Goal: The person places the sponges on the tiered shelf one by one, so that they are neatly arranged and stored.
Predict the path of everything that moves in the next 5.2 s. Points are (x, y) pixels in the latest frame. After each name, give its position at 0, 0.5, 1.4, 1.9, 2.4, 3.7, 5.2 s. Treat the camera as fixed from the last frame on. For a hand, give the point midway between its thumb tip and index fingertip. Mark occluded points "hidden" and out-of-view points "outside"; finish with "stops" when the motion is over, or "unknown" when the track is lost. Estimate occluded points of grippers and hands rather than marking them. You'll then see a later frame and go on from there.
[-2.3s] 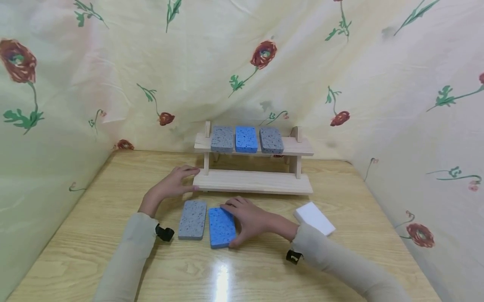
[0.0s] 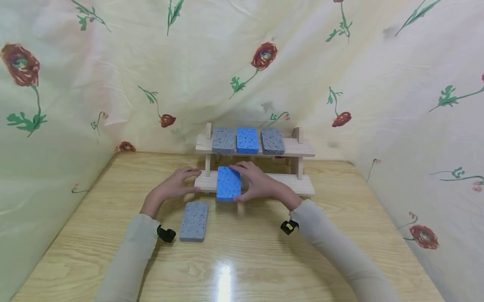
right hand: (239, 182) (237, 179) (234, 177) (232, 178) (233, 178) (232, 177) (219, 195)

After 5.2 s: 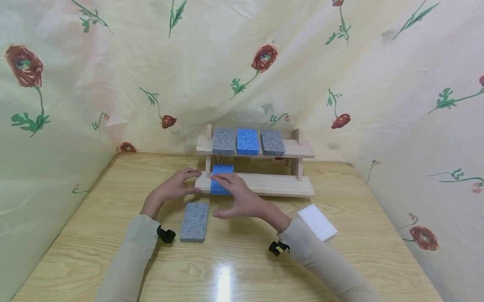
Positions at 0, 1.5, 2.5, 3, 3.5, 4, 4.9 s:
gray speckled sponge: (194, 221) (194, 221) (194, 222) (194, 222) (197, 223) (205, 228) (228, 222)
right hand: (220, 195) (206, 219) (206, 220) (205, 221) (209, 222) (216, 225) (240, 220)

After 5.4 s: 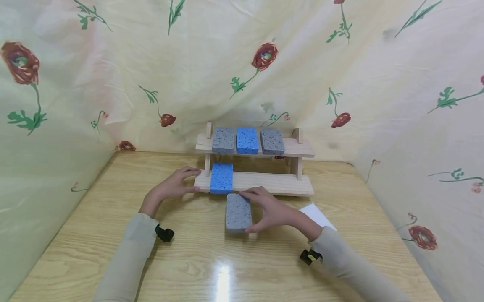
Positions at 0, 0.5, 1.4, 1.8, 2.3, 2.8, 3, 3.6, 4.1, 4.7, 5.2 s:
gray speckled sponge: (238, 213) (245, 206) (245, 188) (244, 183) (245, 180) (249, 180) stops
right hand: (251, 211) (257, 204) (257, 188) (255, 183) (256, 179) (260, 178) (261, 179) (262, 178) stops

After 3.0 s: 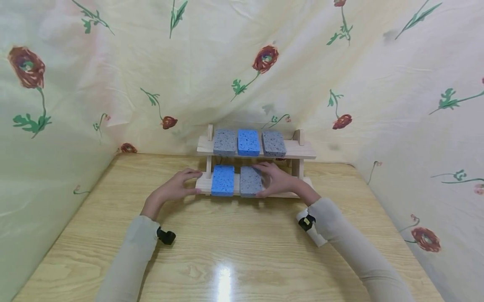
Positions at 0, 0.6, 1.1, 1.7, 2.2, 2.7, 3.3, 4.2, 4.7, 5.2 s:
white sponge: (312, 227) (312, 227) (312, 227) (312, 227) (312, 227) (312, 227) (312, 227) (312, 227) (344, 230) (338, 227)
right hand: (262, 180) (264, 179) (264, 180) (264, 180) (266, 178) (275, 184) (296, 198) (322, 224) (323, 227) (320, 225)

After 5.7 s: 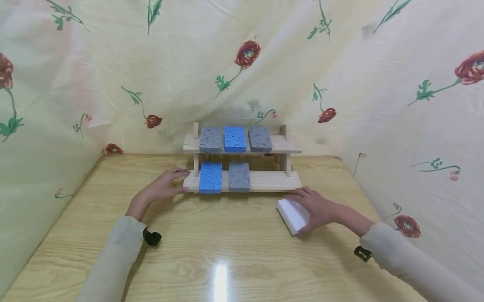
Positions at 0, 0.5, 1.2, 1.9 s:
white sponge: (294, 216) (290, 211) (288, 196) (285, 188)
right hand: (299, 214) (295, 209) (293, 196) (289, 188)

